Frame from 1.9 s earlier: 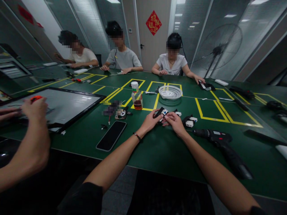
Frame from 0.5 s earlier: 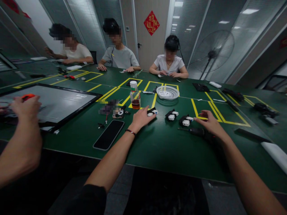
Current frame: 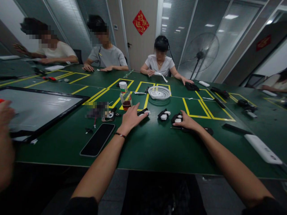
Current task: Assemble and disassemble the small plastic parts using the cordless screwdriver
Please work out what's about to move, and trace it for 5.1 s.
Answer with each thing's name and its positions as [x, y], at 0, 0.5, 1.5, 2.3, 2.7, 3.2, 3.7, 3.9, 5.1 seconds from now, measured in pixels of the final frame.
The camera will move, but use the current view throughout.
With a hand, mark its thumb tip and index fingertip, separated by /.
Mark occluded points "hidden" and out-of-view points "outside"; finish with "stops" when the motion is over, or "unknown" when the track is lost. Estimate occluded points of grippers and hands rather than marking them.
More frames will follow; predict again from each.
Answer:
black cordless screwdriver: [205, 131] [205, 131] [203, 134] [210, 139] [199, 118] [198, 120] [195, 122] stops
black and white plastic assembly: [178, 119] [183, 116] [160, 122] [151, 115] [152, 108] [154, 111] [151, 111] stops
left hand: [147, 113]/[140, 104] [153, 113]/[150, 104] [163, 121]/[164, 119] [155, 115]/[153, 109] [155, 111]/[150, 102] [157, 114]/[151, 104] [155, 114]/[151, 105] stops
right hand: [177, 126]/[179, 111] [181, 123]/[180, 105] [209, 145]/[212, 144] [206, 145]/[198, 144] [193, 124]/[188, 122] [193, 126]/[188, 124] [192, 128]/[187, 127] stops

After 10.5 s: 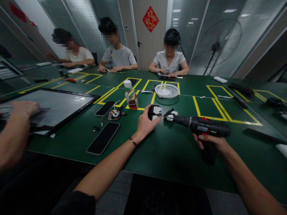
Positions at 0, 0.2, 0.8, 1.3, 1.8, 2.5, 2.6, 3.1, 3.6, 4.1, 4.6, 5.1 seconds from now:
black cordless screwdriver: [209, 130] [207, 129] [209, 127] [210, 121] [209, 122] [209, 124] stops
black and white plastic assembly: [155, 113] [155, 113] [157, 115] [161, 119] [159, 121] [161, 118] [161, 117] [157, 114] [157, 114] [157, 116] [163, 119] [165, 123]
left hand: [159, 117]/[154, 105] [160, 117]/[154, 106] [162, 119]/[158, 110] [159, 127]/[166, 115] [160, 129]/[162, 114] [164, 125]/[162, 111] [165, 124]/[162, 111] [163, 120]/[157, 108] [161, 115]/[158, 110] [161, 116]/[161, 113] [166, 125]/[165, 117] [168, 129]/[169, 120]
right hand: [199, 137]/[195, 136] [199, 136]/[194, 133] [202, 132]/[197, 129] [205, 124]/[201, 124] [207, 122]/[204, 123] [171, 125]/[171, 121] [167, 123]/[167, 120] [169, 126]/[168, 124] [166, 135]/[164, 126] [168, 133]/[164, 132] [176, 122]/[172, 120] [174, 124]/[169, 121]

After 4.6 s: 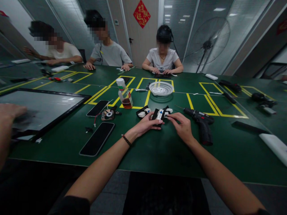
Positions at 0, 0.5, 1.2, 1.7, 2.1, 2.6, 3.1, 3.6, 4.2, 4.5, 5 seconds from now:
black and white plastic assembly: [158, 116] [161, 120] [161, 123] [160, 121] [161, 122] [161, 120] [160, 122] [159, 122] [146, 110] [149, 112] [155, 116]
left hand: [162, 122]/[161, 114] [164, 125]/[165, 117] [164, 125]/[166, 119] [163, 124]/[165, 118] [163, 123]/[166, 120] [164, 124]/[166, 119] [163, 120]/[166, 118] [160, 118]/[163, 117] [146, 108]/[149, 107] [150, 110]/[152, 108] [157, 116]/[158, 112]
right hand: [171, 119]/[168, 116] [169, 121]/[164, 118] [168, 122]/[164, 119] [168, 123]/[162, 119] [169, 123]/[163, 119] [168, 124]/[162, 121] [168, 126]/[162, 122] [166, 126]/[163, 118] [151, 128]/[150, 124] [154, 127]/[153, 127] [168, 116]/[166, 116]

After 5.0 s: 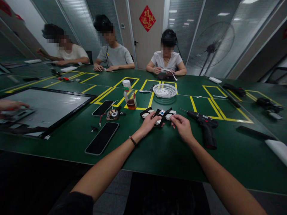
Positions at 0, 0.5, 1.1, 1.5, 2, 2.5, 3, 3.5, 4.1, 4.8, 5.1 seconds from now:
black cordless screwdriver: [206, 122] [206, 122] [206, 122] [206, 122] [206, 122] [206, 122] [206, 122] [206, 122] [206, 122] [213, 124] [216, 123]
black and white plastic assembly: [160, 117] [163, 121] [162, 120] [161, 119] [162, 118] [163, 118] [162, 118] [164, 120] [165, 121] [188, 125] [190, 121]
left hand: [162, 117]/[162, 114] [165, 120]/[166, 117] [164, 120]/[164, 116] [165, 122]/[162, 112] [165, 121]/[162, 113] [166, 121]/[163, 113] [165, 119]/[163, 113] [164, 119]/[166, 114] [167, 123]/[167, 116] [196, 133]/[192, 122] [200, 126]/[193, 117]
right hand: [172, 118]/[170, 118] [169, 120]/[167, 120] [169, 121]/[168, 121] [168, 122]/[169, 120] [169, 121]/[168, 121] [168, 122]/[169, 122] [168, 121]/[169, 121] [168, 121]/[168, 117] [169, 124]/[170, 118] [209, 129]/[217, 124] [214, 128]/[221, 125]

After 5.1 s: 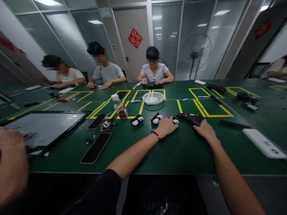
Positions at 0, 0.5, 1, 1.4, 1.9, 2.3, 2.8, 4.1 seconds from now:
black cordless screwdriver: [196, 121] [197, 120] [196, 120] [196, 119] [190, 105] [183, 110] [178, 122] [177, 124]
black and white plastic assembly: [157, 119] [158, 118] [158, 118] [152, 121] [142, 124] stops
left hand: [179, 125]/[174, 119] [162, 117]/[155, 114] [162, 118]/[155, 121] [153, 119]/[154, 122] [140, 121]/[145, 120] [140, 121]/[145, 121] [141, 122]/[144, 120] [143, 124]/[140, 118]
right hand: [194, 125]/[201, 122] [194, 124]/[200, 125] [193, 124]/[200, 124] [195, 125]/[201, 123] [186, 116]/[182, 108] [186, 114]/[177, 115] [177, 128]/[173, 126] [176, 130]/[173, 132]

